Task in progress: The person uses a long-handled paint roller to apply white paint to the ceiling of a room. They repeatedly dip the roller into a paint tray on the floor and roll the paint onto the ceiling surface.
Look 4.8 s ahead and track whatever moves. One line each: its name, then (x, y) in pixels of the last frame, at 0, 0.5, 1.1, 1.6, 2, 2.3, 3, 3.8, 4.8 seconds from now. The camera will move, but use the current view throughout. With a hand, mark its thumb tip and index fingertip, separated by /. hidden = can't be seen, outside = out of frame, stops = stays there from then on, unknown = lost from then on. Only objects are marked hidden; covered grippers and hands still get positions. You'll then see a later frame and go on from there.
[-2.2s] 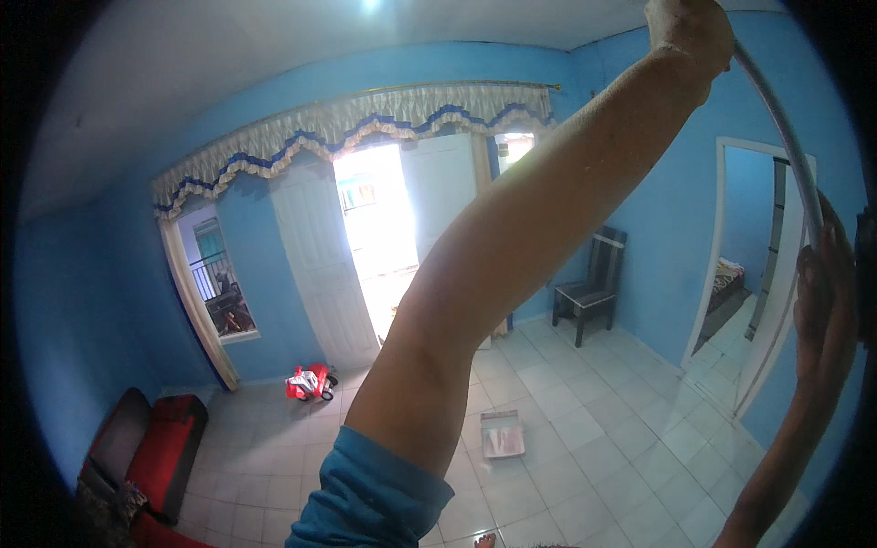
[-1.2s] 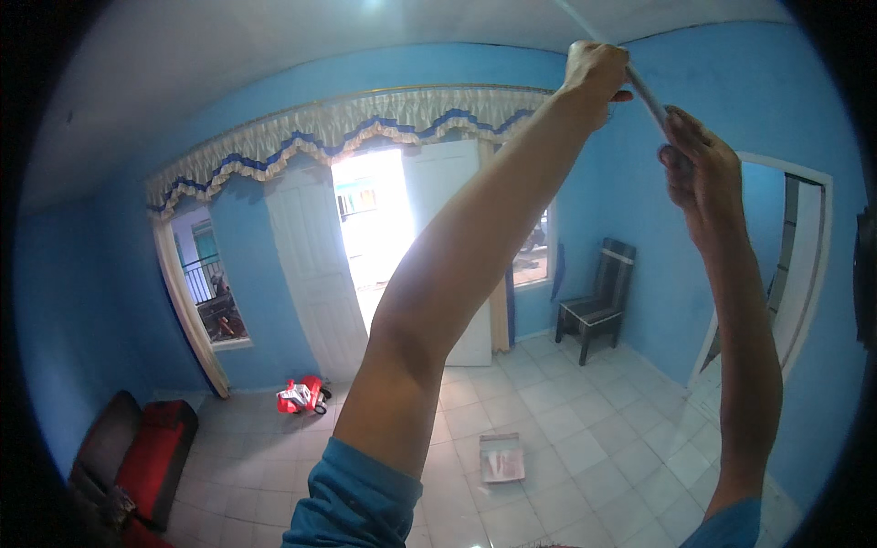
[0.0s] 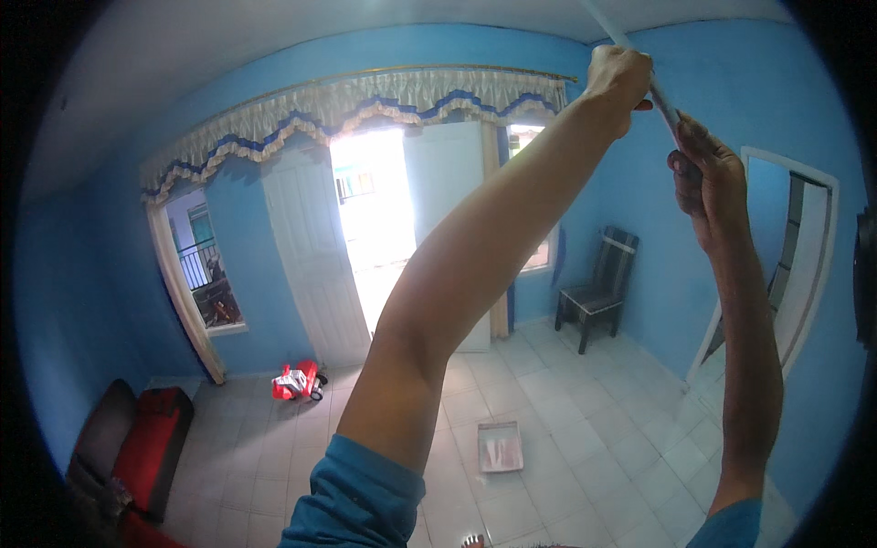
long-handled paint roller: (614, 33) (516, 57) (596, 42) (568, 58) (478, 54) (482, 42) (555, 46) (522, 293) (536, 540)
left hand: (644, 59)/(648, 70) (539, 70)/(544, 78) (579, 7)/(590, 21) (559, 29)/(568, 40) (498, 62)/(506, 65) (504, 47)/(513, 54) (549, 17)/(559, 31) (494, 198)/(499, 189) (485, 525)/(487, 527)
right hand: (686, 128)/(677, 125) (548, 101)/(546, 100) (669, 172)/(674, 154) (605, 117)/(598, 111) (510, 100)/(509, 98) (535, 106)/(543, 104) (612, 158)/(621, 132) (538, 426)/(550, 419) outside

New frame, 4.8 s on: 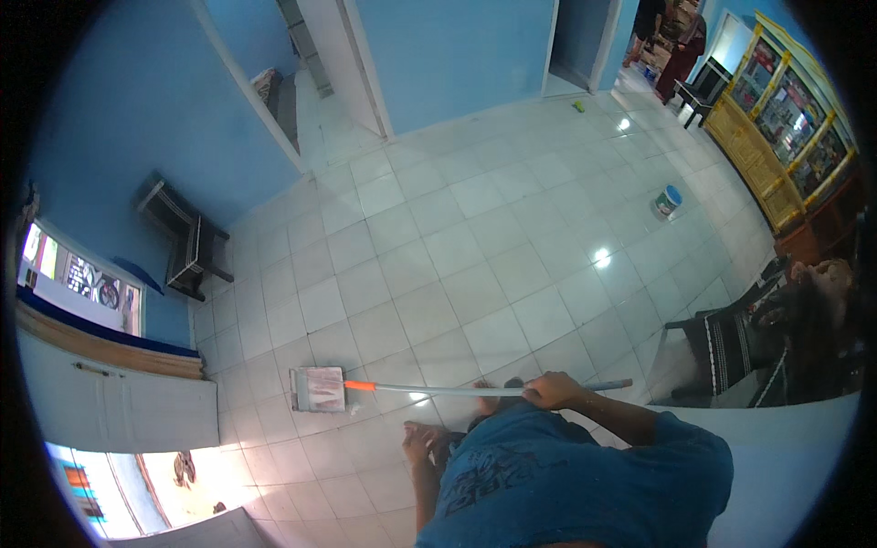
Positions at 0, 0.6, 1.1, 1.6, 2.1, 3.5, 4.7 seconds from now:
long-handled paint roller: (438, 390) (438, 398) (405, 387) (394, 388) (359, 399) (356, 394) (380, 391)
left hand: (416, 430)/(417, 425) (461, 483)/(468, 486) (410, 480)/(417, 477) (405, 495)/(410, 491) (411, 495)/(416, 493) (401, 493)/(407, 489) (397, 491)/(402, 487)
right hand: (526, 397)/(527, 393) (512, 379)/(518, 377) (481, 374)/(486, 371) (469, 368)/(474, 362) (411, 378)/(416, 372) (410, 377)/(415, 372) (446, 372)/(450, 364)

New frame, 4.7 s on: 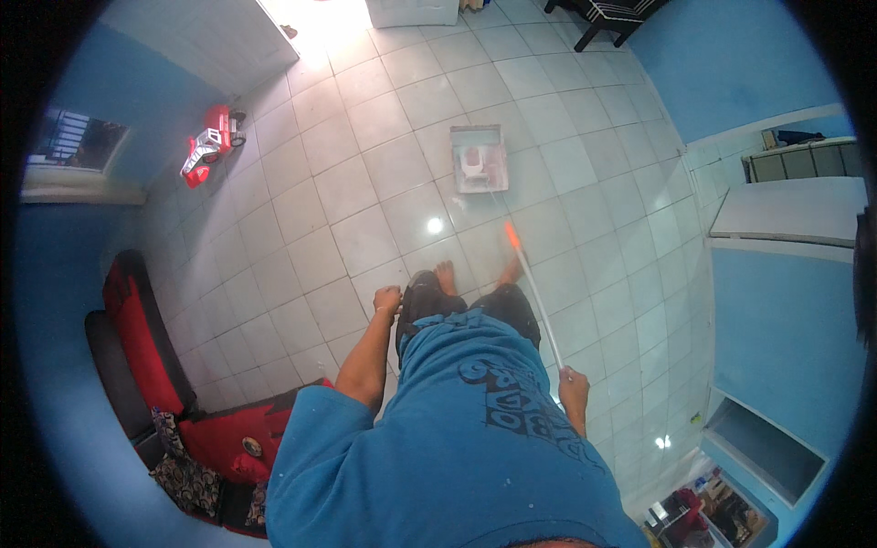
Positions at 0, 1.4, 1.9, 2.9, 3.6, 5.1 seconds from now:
long-handled paint roller: (533, 285) (529, 282) (519, 249) (530, 268) (669, 136) hidden
left hand: (398, 287)/(401, 290) (402, 288)/(404, 291) (395, 306)/(396, 310) (439, 252)/(435, 256) (674, 257)/(675, 253) unknown
right hand: (563, 370)/(565, 368) (558, 363)/(560, 361) (548, 326)/(548, 323) (555, 384)/(548, 395) (628, 323)/(622, 314) unknown

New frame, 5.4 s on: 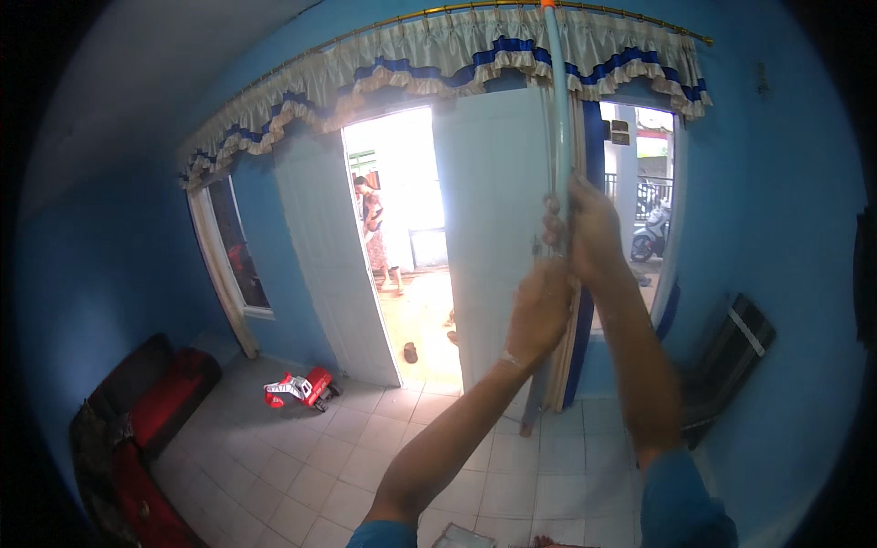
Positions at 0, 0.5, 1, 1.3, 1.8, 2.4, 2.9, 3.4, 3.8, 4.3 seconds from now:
long-handled paint roller: (560, 116) (566, 67) (556, 32) (552, 26) outside outside (593, 0) outside hidden outside
left hand: (560, 261)/(565, 277) (570, 207)/(571, 228) (559, 124)/(555, 149) (552, 107)/(551, 130) (551, 86)/(544, 118) (589, 84)/(579, 143) (591, 50)/(585, 69) (619, 28)/(616, 60) unknown
right hand: (572, 175)/(554, 178) (558, 82)/(549, 86) (539, 45)/(530, 48) (533, 34)/(525, 35) outside outside/(536, 3) (571, 13)/(563, 20) outside outside outside/(593, 4)

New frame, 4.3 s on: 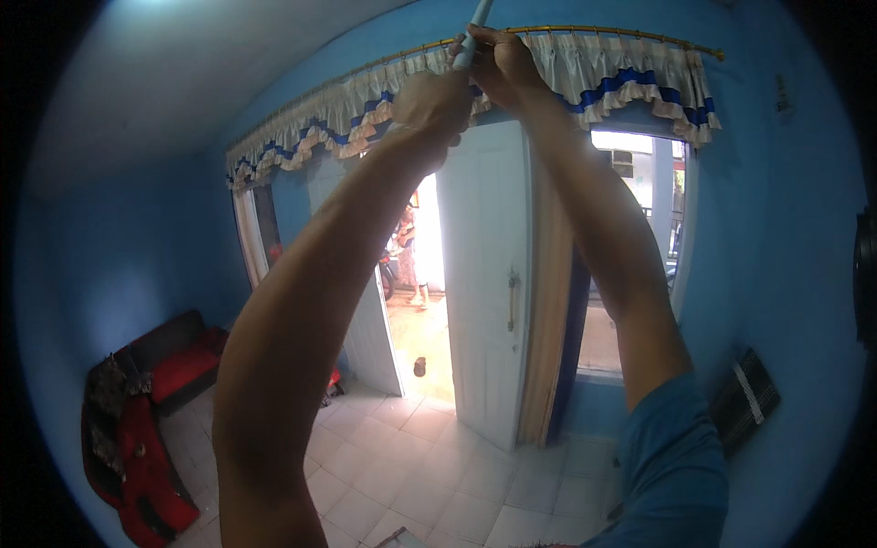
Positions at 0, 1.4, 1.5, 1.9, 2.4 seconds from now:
long-handled paint roller: (482, 11) hidden hidden outside hidden

